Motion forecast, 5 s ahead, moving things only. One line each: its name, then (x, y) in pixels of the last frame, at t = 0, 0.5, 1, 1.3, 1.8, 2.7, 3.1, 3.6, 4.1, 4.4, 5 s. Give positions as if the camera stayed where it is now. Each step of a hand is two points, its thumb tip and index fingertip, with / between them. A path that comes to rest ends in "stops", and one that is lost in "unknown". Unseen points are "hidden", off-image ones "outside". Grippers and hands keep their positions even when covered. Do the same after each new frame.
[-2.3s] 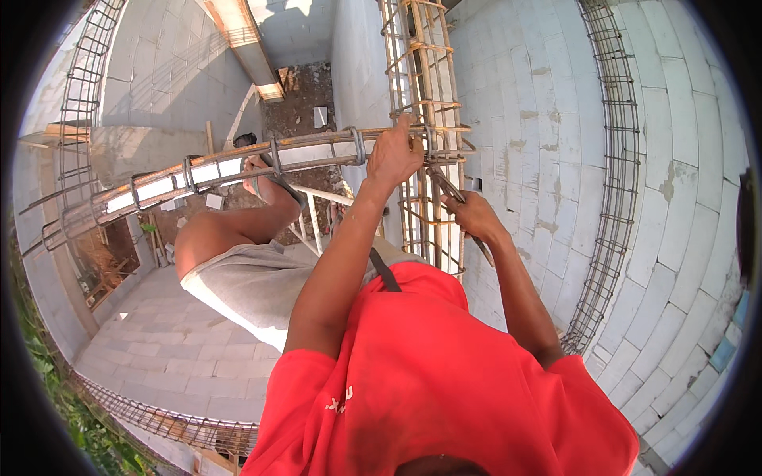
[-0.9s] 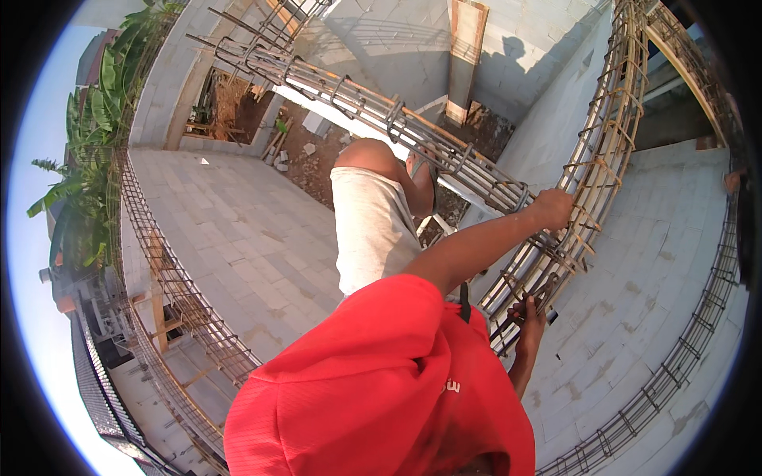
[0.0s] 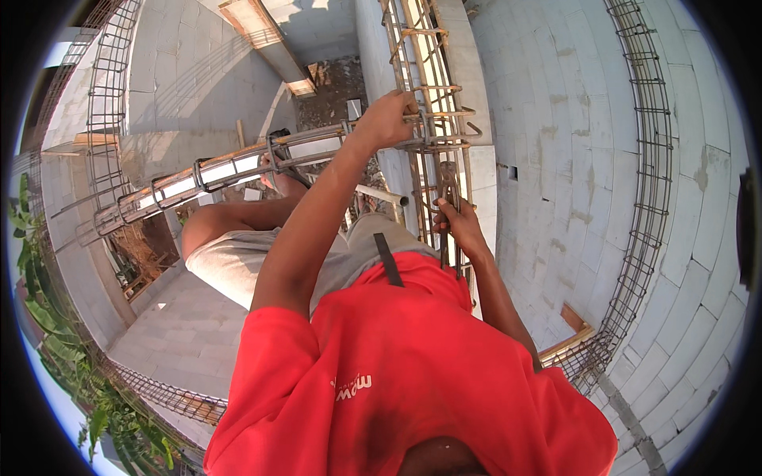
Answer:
long-handled steel pincers: (450, 208) (449, 208) (447, 208) (436, 230) (389, 205) (377, 190) (376, 194) (382, 195) (383, 191) (377, 190) (372, 189)
left hand: (413, 126)/(411, 113) (411, 124)/(410, 117) (408, 101)/(398, 98) (411, 103)/(400, 100) (402, 105)/(403, 96) (408, 132)/(413, 129) (408, 146)/(406, 136) (414, 145)/(414, 139) (417, 141)/(413, 137) (414, 142)/(408, 135) (430, 133)/(420, 127)
right hand: (441, 200)/(438, 207) (441, 199)/(439, 207) (440, 199)/(438, 205) (427, 205)/(422, 210) (387, 184)/(382, 188) (378, 173)/(376, 177) (381, 172)/(383, 174) (387, 168)/(389, 169) (386, 168)/(385, 171) (380, 167)/(385, 166) (376, 168)/(400, 163)

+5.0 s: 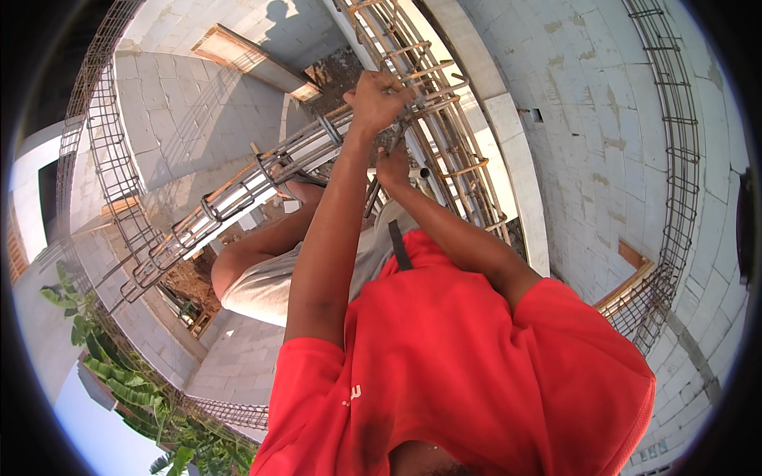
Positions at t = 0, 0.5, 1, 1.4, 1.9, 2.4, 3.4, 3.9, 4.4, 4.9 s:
long-handled steel pincers: (383, 170) (407, 173) (412, 168) (405, 177) (408, 168) (416, 168) (396, 169) stops
right hand: (380, 149)/(404, 136) (396, 151)/(398, 151) (402, 155)/(406, 145) (394, 148)/(392, 156) (401, 151)/(399, 151) (404, 149)/(409, 142) (392, 152)/(390, 154) (394, 148)/(394, 152) (393, 151)/(393, 156) (392, 151)/(401, 153)

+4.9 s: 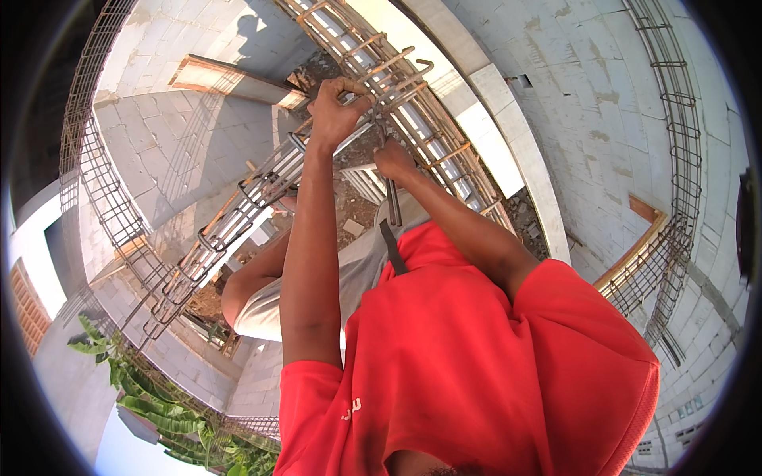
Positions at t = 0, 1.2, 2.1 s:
right hand: (375, 149)/(386, 149) (372, 159)/(380, 153) (370, 162)/(367, 160)

